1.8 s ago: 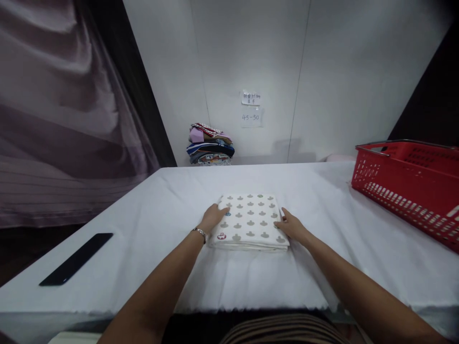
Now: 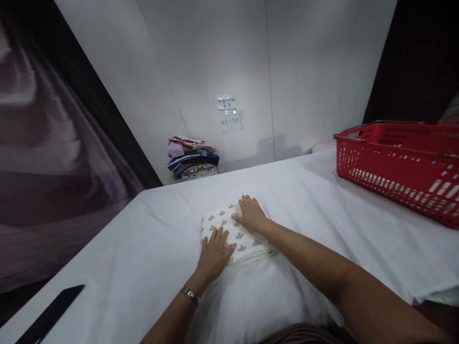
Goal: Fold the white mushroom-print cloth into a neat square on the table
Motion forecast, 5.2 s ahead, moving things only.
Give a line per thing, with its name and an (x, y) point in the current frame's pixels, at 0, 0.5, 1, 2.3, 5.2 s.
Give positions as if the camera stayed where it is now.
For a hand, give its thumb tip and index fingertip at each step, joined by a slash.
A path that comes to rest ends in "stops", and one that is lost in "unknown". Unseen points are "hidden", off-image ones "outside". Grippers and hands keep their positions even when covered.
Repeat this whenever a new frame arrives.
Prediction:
left hand: (232, 245)/(229, 232) (231, 245)/(230, 233) (241, 258)/(244, 248) (247, 250)/(249, 241) (206, 217)/(200, 219)
right hand: (236, 216)/(242, 201) (257, 207)/(259, 202) (281, 237)/(285, 244) (276, 235)/(284, 242) (253, 215)/(260, 199)

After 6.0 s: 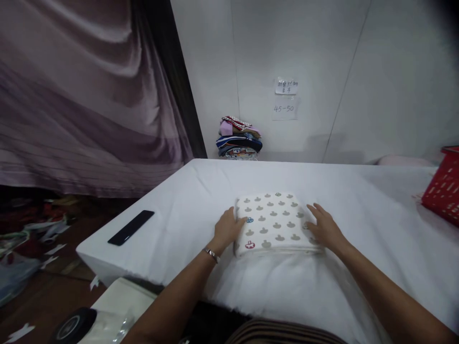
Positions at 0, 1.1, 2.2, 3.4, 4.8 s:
left hand: (247, 219)/(236, 209) (259, 209)/(254, 199) (246, 243)/(245, 232) (255, 248)/(259, 235) (261, 216)/(257, 205)
right hand: (305, 220)/(305, 206) (286, 207)/(288, 197) (297, 255)/(287, 242) (303, 261)/(289, 246) (286, 209)/(287, 201)

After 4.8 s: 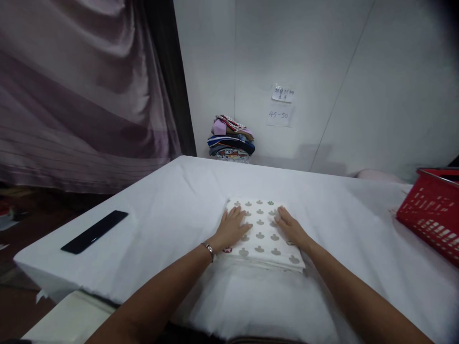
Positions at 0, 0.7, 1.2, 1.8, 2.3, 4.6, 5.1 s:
white patterned folded cloth: (261, 230) (259, 228) (258, 228) (257, 229) (258, 228) (270, 236) (268, 238)
left hand: (250, 224)/(246, 212) (242, 198)/(234, 195) (260, 239)/(258, 222) (236, 243)/(237, 234) (220, 243)/(228, 237) (235, 224)/(220, 213) (254, 227)/(246, 212)
right hand: (275, 218)/(277, 209) (286, 217)/(293, 205) (273, 213)/(276, 204) (279, 233)/(273, 224) (285, 271)/(274, 261) (290, 228)/(288, 235) (274, 225)/(276, 208)

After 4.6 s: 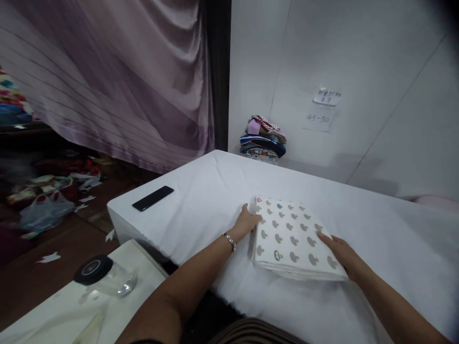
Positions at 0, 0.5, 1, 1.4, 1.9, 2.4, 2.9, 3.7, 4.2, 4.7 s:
left hand: (259, 217)/(246, 204) (277, 224)/(271, 209) (281, 214)/(273, 202) (279, 215)/(272, 204) (283, 246)/(282, 231) (282, 271)/(286, 261) (289, 272)/(290, 267) (290, 271)/(284, 270) (292, 277)/(288, 269) (291, 264)/(290, 261)
right hand: (316, 234)/(312, 241) (299, 227)/(302, 212) (295, 215)/(299, 206) (295, 216)/(298, 208) (304, 251)/(301, 233) (317, 277)/(306, 261) (315, 280)/(304, 268) (321, 279)/(308, 270) (321, 280)/(308, 271) (319, 286)/(307, 277)

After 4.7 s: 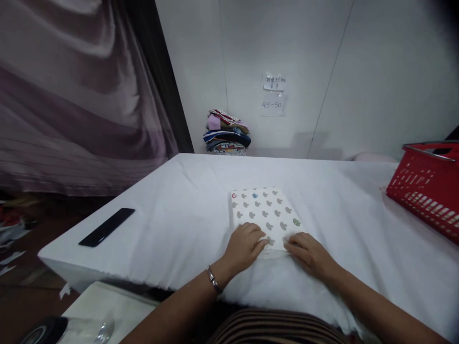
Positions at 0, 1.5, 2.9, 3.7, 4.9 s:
white patterned folded cloth: (264, 219) (268, 220) (271, 202) stops
left hand: (267, 243)/(267, 240) (247, 216)/(242, 205) (249, 205)/(240, 194) (262, 223)/(264, 221) (259, 217)/(260, 208)
right hand: (293, 252)/(283, 249) (276, 206)/(276, 197) (299, 207)/(305, 203) (301, 223)/(309, 232) (280, 229)/(276, 212)

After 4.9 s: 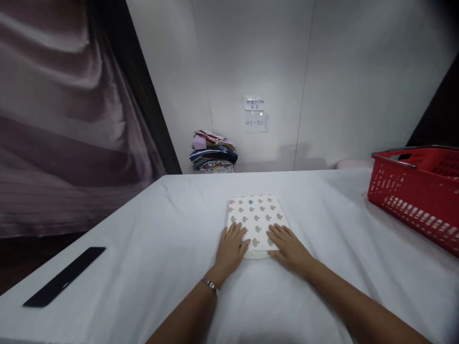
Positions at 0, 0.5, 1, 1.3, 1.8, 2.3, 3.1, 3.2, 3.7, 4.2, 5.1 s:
left hand: (247, 241)/(248, 230) (251, 250)/(253, 247) (251, 247)/(253, 250) (252, 250)/(252, 253) (254, 255)/(253, 249) (252, 253)/(251, 254) (253, 254)/(251, 254) (253, 256)/(251, 256) (251, 258)/(253, 256) (248, 260)/(250, 262) (229, 245)/(224, 249)
right hand: (270, 253)/(265, 233) (273, 249)/(266, 243) (275, 248)/(267, 245) (275, 251)/(267, 249) (275, 249)/(268, 245) (273, 257)/(269, 253) (275, 254)/(269, 250) (274, 258)/(269, 253) (278, 257)/(269, 251) (275, 263)/(263, 252) (251, 276)/(240, 258)

